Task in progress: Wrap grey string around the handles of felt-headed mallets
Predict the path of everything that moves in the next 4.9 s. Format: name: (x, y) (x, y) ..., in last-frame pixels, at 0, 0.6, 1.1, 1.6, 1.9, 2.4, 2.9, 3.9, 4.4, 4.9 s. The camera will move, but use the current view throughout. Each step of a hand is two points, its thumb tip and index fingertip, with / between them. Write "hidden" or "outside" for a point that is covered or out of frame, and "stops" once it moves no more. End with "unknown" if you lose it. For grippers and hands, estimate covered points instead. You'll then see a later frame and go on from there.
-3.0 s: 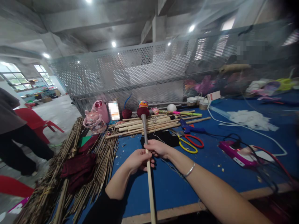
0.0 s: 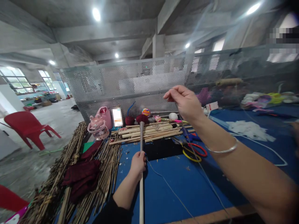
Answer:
wooden mallet with dark red felt head: (142, 159) (141, 160) (143, 158) (145, 156) (145, 155) (144, 158) (148, 161) (149, 159) (154, 158) (156, 159)
grey string: (201, 167) (184, 179) (181, 186) (173, 173) (173, 171) (176, 178) (175, 192) (176, 186) (177, 182) (178, 182)
left hand: (145, 150)/(145, 154) (146, 150)/(145, 154) (148, 149)/(147, 153) (148, 149)/(148, 153) (148, 148)/(148, 153) (148, 149)/(148, 153) (149, 149)/(150, 156) (148, 153)/(151, 156) (155, 151)/(157, 155) (161, 159)/(161, 159)
right hand: (171, 91)/(167, 97) (209, 198)/(215, 208) (157, 154)/(154, 145) (164, 131)/(161, 129) (164, 131)/(163, 130) (155, 138)/(154, 135) (148, 152)/(149, 155) (151, 154)/(154, 155) (153, 150)/(154, 152) (154, 152)/(156, 155)

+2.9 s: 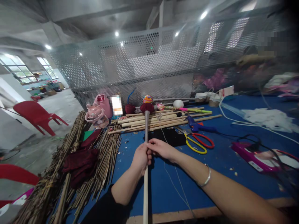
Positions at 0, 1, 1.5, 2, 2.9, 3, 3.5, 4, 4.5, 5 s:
wooden mallet with dark red felt head: (146, 152) (148, 151) (152, 150) (155, 151) (158, 156) (158, 156) (156, 153) stops
grey string: (174, 185) (176, 178) (177, 175) (178, 175) (184, 182) (185, 182) (184, 179) (182, 179) (179, 176) (182, 180)
left hand: (148, 141)/(149, 147) (147, 144)/(150, 147) (154, 143)/(157, 147) (160, 151)/(161, 152) (163, 156)/(164, 156) (164, 156)/(163, 157) (163, 156)/(160, 153) (161, 153)/(158, 154) (164, 156)/(160, 155) (164, 157)/(159, 158)
right hand: (146, 144)/(148, 147) (150, 145)/(153, 146) (152, 142)/(154, 144) (153, 144)/(155, 146) (153, 144)/(155, 147) (153, 144)/(157, 147) stops

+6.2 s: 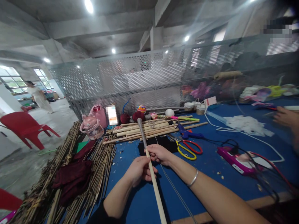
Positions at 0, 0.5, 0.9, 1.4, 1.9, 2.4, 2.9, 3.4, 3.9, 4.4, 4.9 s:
wooden mallet with dark red felt head: (149, 157) (149, 157) (149, 157) (151, 160) (149, 161) (151, 162) (151, 162) (146, 161) (143, 162) (147, 162) (149, 161)
grey string: (172, 184) (172, 184) (173, 184) (174, 187) (175, 188) (176, 189) (175, 190) (173, 188) (171, 188) (170, 186) (172, 185)
left hand: (151, 157)/(154, 160) (146, 152)/(148, 144) (146, 150)/(147, 145) (153, 156)/(155, 159) (153, 159)/(155, 160) (154, 158)/(154, 162) (155, 159)/(153, 163) (146, 154)/(147, 158) (143, 151)/(145, 155) (146, 153)/(149, 157) (153, 157)/(154, 160)
right hand: (146, 147)/(146, 153) (147, 147)/(153, 154) (147, 146)/(149, 152) (147, 148)/(146, 152) (147, 152)/(147, 154) (147, 152)/(146, 154) (146, 152)/(148, 155) (143, 152)/(145, 155) (143, 152)/(143, 154) (144, 152)/(145, 154) (146, 151)/(147, 154)

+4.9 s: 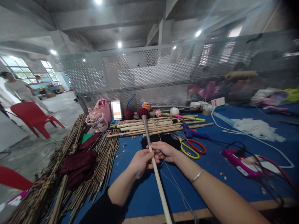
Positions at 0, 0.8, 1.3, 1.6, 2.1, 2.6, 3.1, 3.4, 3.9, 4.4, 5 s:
left hand: (156, 152)/(157, 155) (158, 153)/(153, 157) (156, 154)/(152, 157) (154, 151)/(154, 156) (158, 156)/(155, 159) (157, 155)/(155, 159) (155, 152)/(151, 158) (155, 153)/(153, 158) (157, 155)/(152, 159) (155, 154)/(155, 157) (155, 153)/(154, 156)

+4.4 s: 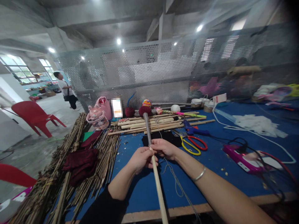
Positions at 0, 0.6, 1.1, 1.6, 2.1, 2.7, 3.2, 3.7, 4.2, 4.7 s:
wooden mallet with dark red felt head: (152, 155) (153, 156) (152, 156) (155, 155) (151, 156) (150, 155) (140, 156) (141, 156) (141, 152) (141, 152)
grey string: (175, 178) (175, 177) (173, 176) (171, 174) (171, 174) (171, 174) (178, 177) (187, 182) (174, 169) (172, 171)
left hand: (156, 151)/(156, 153) (156, 149)/(155, 153) (157, 150)/(155, 153) (157, 150)/(155, 153) (155, 149)/(156, 152) (151, 146)/(153, 151) (142, 142)/(144, 147) stops

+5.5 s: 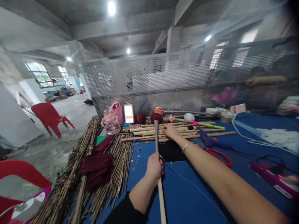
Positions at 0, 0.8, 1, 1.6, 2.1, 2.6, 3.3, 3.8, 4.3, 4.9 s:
wooden mallet with dark red felt head: (158, 161) (158, 162) (158, 163) (163, 166) (163, 165) (167, 165) (173, 165) (174, 162) stops
grey string: (191, 184) (197, 188) (201, 191) (201, 191) (202, 191) (202, 192) (205, 193) (208, 192) (207, 192) (209, 190)
left hand: (158, 150)/(161, 157) (159, 150)/(161, 157) (159, 150)/(162, 158) (163, 154)/(166, 163) (159, 152)/(163, 158) (168, 155)/(167, 158) (176, 158)/(177, 164) (177, 157)/(175, 158) (181, 160)/(178, 162) (178, 159)/(175, 161)
right hand: (163, 130)/(163, 130) (197, 76)/(190, 82) (191, 111)/(193, 109) (164, 157)/(165, 158) (166, 155)/(166, 157) (168, 152)/(168, 154) (170, 153)/(172, 156) (171, 151)/(170, 153) (173, 149)/(174, 153) (172, 152)/(171, 155)

